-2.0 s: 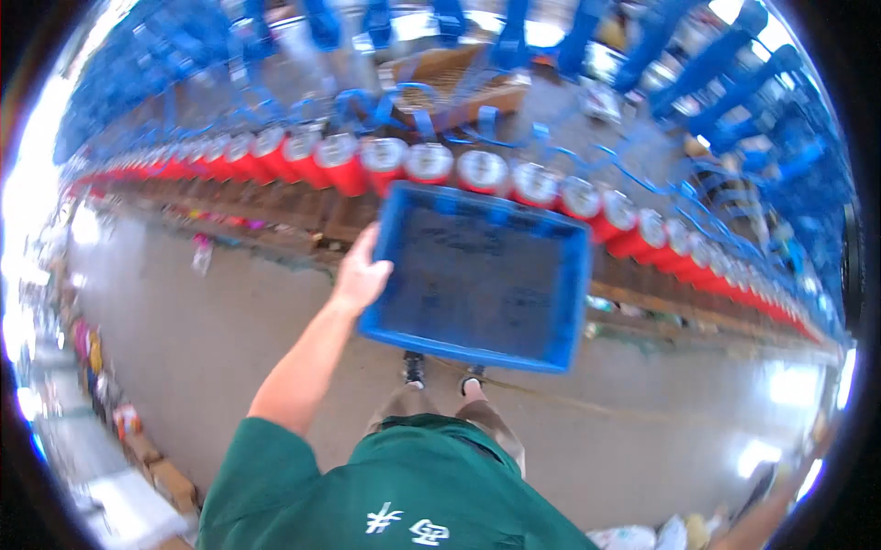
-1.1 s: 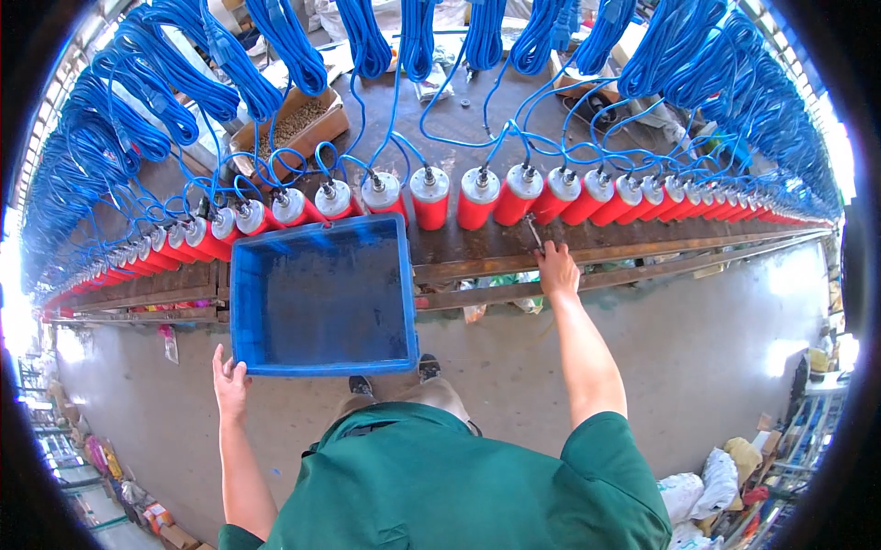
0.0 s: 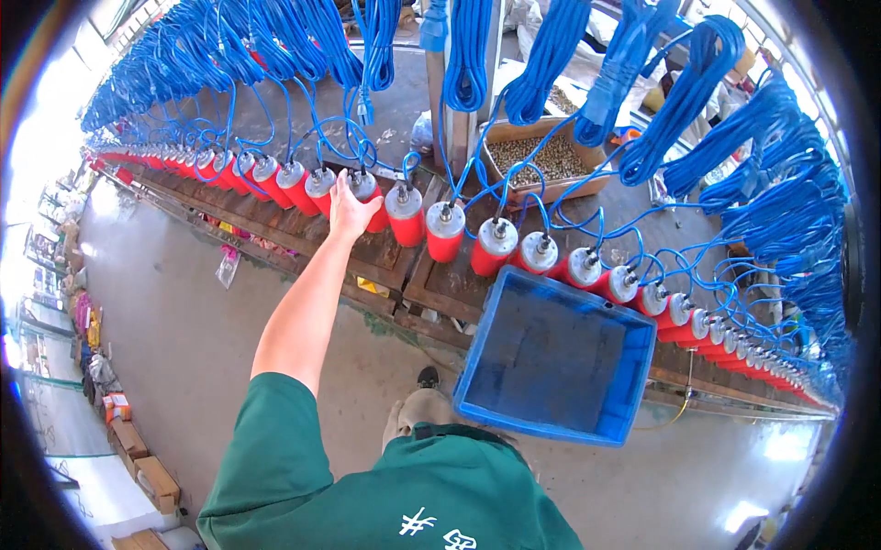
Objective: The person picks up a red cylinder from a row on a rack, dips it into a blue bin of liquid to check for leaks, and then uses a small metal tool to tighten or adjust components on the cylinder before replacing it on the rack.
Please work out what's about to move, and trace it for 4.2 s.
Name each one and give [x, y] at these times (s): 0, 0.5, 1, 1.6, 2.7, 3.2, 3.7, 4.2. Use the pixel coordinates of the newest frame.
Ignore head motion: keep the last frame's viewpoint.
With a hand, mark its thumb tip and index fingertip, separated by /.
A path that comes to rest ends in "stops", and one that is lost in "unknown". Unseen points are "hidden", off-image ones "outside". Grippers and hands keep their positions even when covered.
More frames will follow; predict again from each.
red cylinder with blue cable: [368, 201] [341, 236] [449, 355] [478, 348] stops
metal T-handle tool: [584, 483] [543, 493] [575, 488] [556, 381] [542, 355] [539, 353] [535, 353] [532, 350]
left hand: [382, 197]/[345, 168] [351, 236]/[322, 218] [395, 322]/[399, 313] [424, 305]/[440, 309] [429, 306]/[441, 306] [428, 306]/[438, 306] stops
right hand: [548, 499]/[549, 499] [541, 497]/[543, 493] [583, 494]/[584, 489] [576, 400]/[571, 385] [571, 351]/[556, 374] [571, 351]/[554, 371] [561, 351]/[549, 372] [559, 353]/[554, 357]

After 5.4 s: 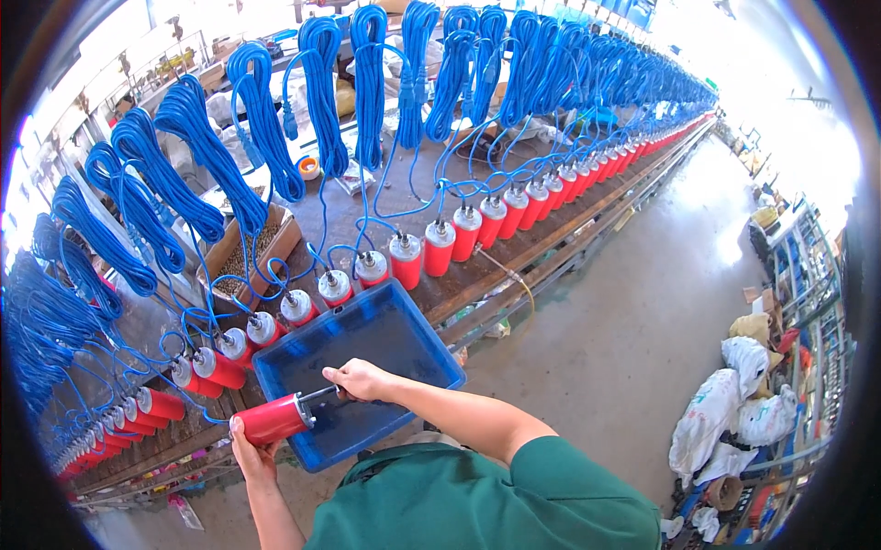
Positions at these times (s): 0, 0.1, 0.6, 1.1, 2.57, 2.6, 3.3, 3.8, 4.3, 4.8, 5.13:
red cylinder with blue cable: [273, 421] [272, 421] [272, 420] [271, 420] [274, 420] [273, 421] [273, 418] [277, 417] [337, 381] [339, 386] [339, 388]
metal T-handle tool: [322, 392] [318, 393] [324, 390] [319, 388] [319, 382] [318, 382] [318, 378] [319, 376] [382, 353] [391, 361] [396, 375]
metal air chuck with yellow hose: [494, 261] [494, 261] [494, 261] [494, 261] [395, 356] [386, 362] [357, 386] [392, 323] [483, 278] [476, 274] [461, 271]
left hand: [234, 418]/[245, 412] [233, 419]/[244, 413] [232, 419]/[246, 413] [233, 421]/[246, 414] [236, 425]/[254, 418] [236, 425]/[254, 418] [241, 420]/[255, 416] [246, 422]/[258, 416] [314, 374]/[306, 378] [315, 389]/[315, 392] [333, 407]/[325, 401]
right hand: [324, 372]/[343, 391] [326, 381]/[338, 381] [327, 398]/[324, 373] [331, 393]/[325, 384] [387, 349]/[386, 339] [376, 355]/[375, 351] [348, 350]/[342, 360] [394, 310]/[389, 293] [489, 286]/[491, 297] [484, 284]/[486, 282] [474, 284]/[469, 275]

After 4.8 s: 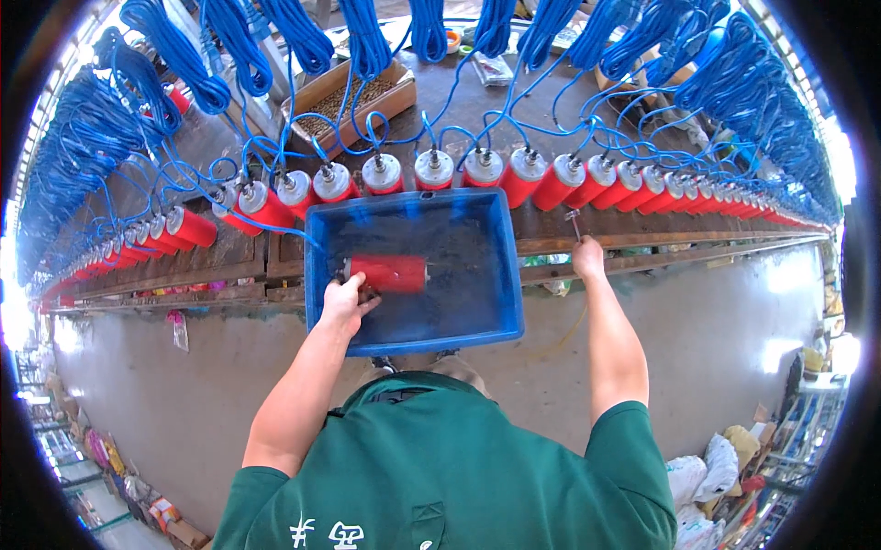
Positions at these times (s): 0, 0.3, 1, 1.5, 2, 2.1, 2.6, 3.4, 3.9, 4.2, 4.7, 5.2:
red cylinder with blue cable: [387, 274] [387, 277] [387, 277] [387, 277] [387, 277] [387, 277] [387, 277] [387, 277] [387, 277] [392, 278] [387, 273] [353, 270]
metal T-handle tool: [454, 274] [453, 291] [453, 291] [453, 291] [453, 291] [453, 291] [453, 291] [453, 291] [453, 291] [453, 291] [450, 284] [424, 285]
left hand: [360, 265]/[359, 267] [371, 293]/[365, 282] [384, 328]/[384, 309] [370, 330]/[375, 314] [368, 336]/[372, 316] [368, 336]/[372, 315] [369, 336]/[371, 315] [370, 327]/[374, 306] [380, 301]/[388, 270] [379, 295]/[401, 262] [376, 295]/[411, 255] [334, 286]/[386, 248]
right hand: [577, 241]/[579, 241] [567, 236]/[567, 224] [510, 420]/[512, 421] [521, 406]/[517, 402] [513, 421]/[512, 416] [514, 417]/[513, 412] [517, 403]/[514, 400] [513, 413]/[511, 408] [510, 415]/[508, 413] [511, 418]/[508, 415] [498, 428]/[494, 425] [550, 347]/[547, 342]

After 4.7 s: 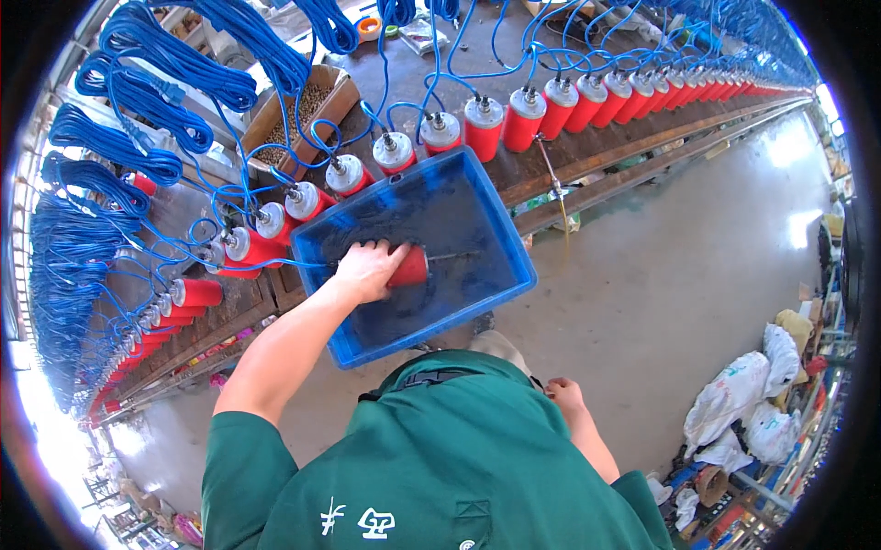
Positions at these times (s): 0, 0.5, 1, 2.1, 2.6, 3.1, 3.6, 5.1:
red cylinder with blue cable: [390, 267] [351, 275] [333, 291] [332, 308] [336, 308] [336, 305] [325, 310] [331, 310]
metal T-handle tool: [453, 256] [421, 266] [406, 271] [397, 264] [403, 263] [408, 259] [390, 269] [366, 266]
left hand: [387, 291]/[407, 241] [338, 297]/[376, 243] [326, 320]/[353, 259] [335, 325]/[333, 270] [336, 325]/[339, 271] [337, 324]/[342, 271] [330, 329]/[332, 274] [334, 326]/[341, 273]
right hand: [551, 383]/[547, 380] [574, 287]/[570, 282] [414, 271]/[436, 274] [397, 277]/[381, 245] [405, 244]/[398, 249] [409, 269]/[400, 252] [395, 275]/[377, 259] [348, 290]/[357, 262]

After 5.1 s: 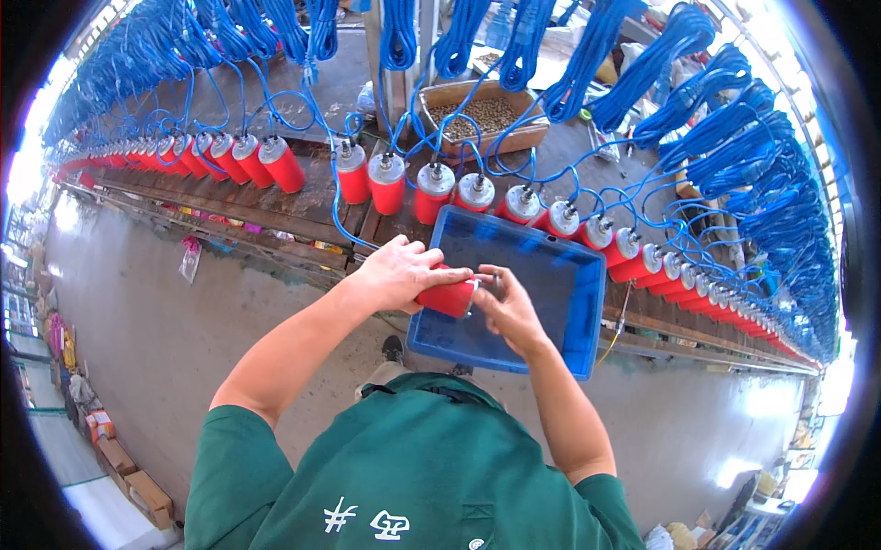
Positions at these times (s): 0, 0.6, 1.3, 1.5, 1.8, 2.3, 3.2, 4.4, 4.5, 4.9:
red cylinder with blue cable: [436, 291] [434, 282] [304, 186] [320, 173] [323, 168] [320, 171] [312, 168] stops
red cylinder with blue cable: [352, 173] [352, 173] [352, 173] [352, 173] [352, 173] [352, 173] [349, 194] [413, 278] stops
metal T-handle tool: [489, 280] [485, 296] [543, 324] [539, 337] [538, 342] [536, 323] [530, 347] [495, 313] [498, 306] [484, 318]
left hand: [416, 304]/[470, 271] [409, 272]/[404, 257] [314, 177]/[289, 158] [333, 166]/[310, 144] [334, 162]/[309, 143] [331, 166]/[305, 144] [365, 200]/[344, 172] [382, 247]/[392, 253] stops
right hand: [474, 290]/[481, 271] [447, 311]/[469, 274] [516, 321]/[534, 301] [515, 332]/[532, 314] [517, 335]/[531, 320] [518, 316]/[525, 308] [526, 359]/[529, 353] [514, 322]/[512, 306] [515, 315]/[513, 299] [499, 325]/[498, 310]

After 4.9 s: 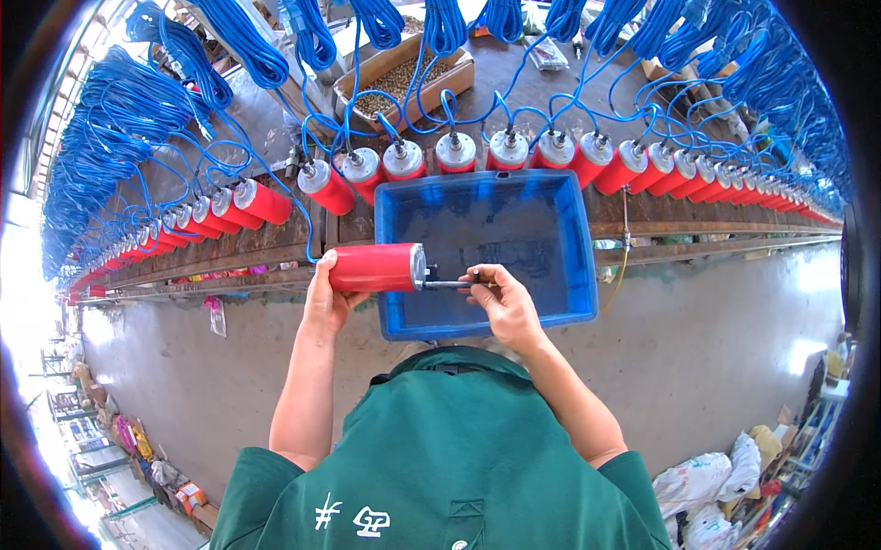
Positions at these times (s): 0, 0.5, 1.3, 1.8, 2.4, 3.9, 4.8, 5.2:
metal T-handle tool: [456, 285] [456, 284] [458, 281] [446, 282] [451, 277] [446, 278] [444, 273] [440, 274]
left hand: [332, 250]/[351, 250] [332, 250]/[350, 249] [333, 250]/[353, 249] [326, 251]/[345, 249] [322, 251]/[344, 252] [325, 251]/[351, 249] [317, 258]/[342, 249] [314, 257]/[338, 251]
right hand: [474, 286]/[469, 271] [482, 277]/[479, 288] [485, 271]/[489, 300] [470, 264]/[460, 267] [470, 268]/[463, 277] [460, 270]/[460, 270] [617, 211]/[623, 214] [618, 218]/[624, 218]

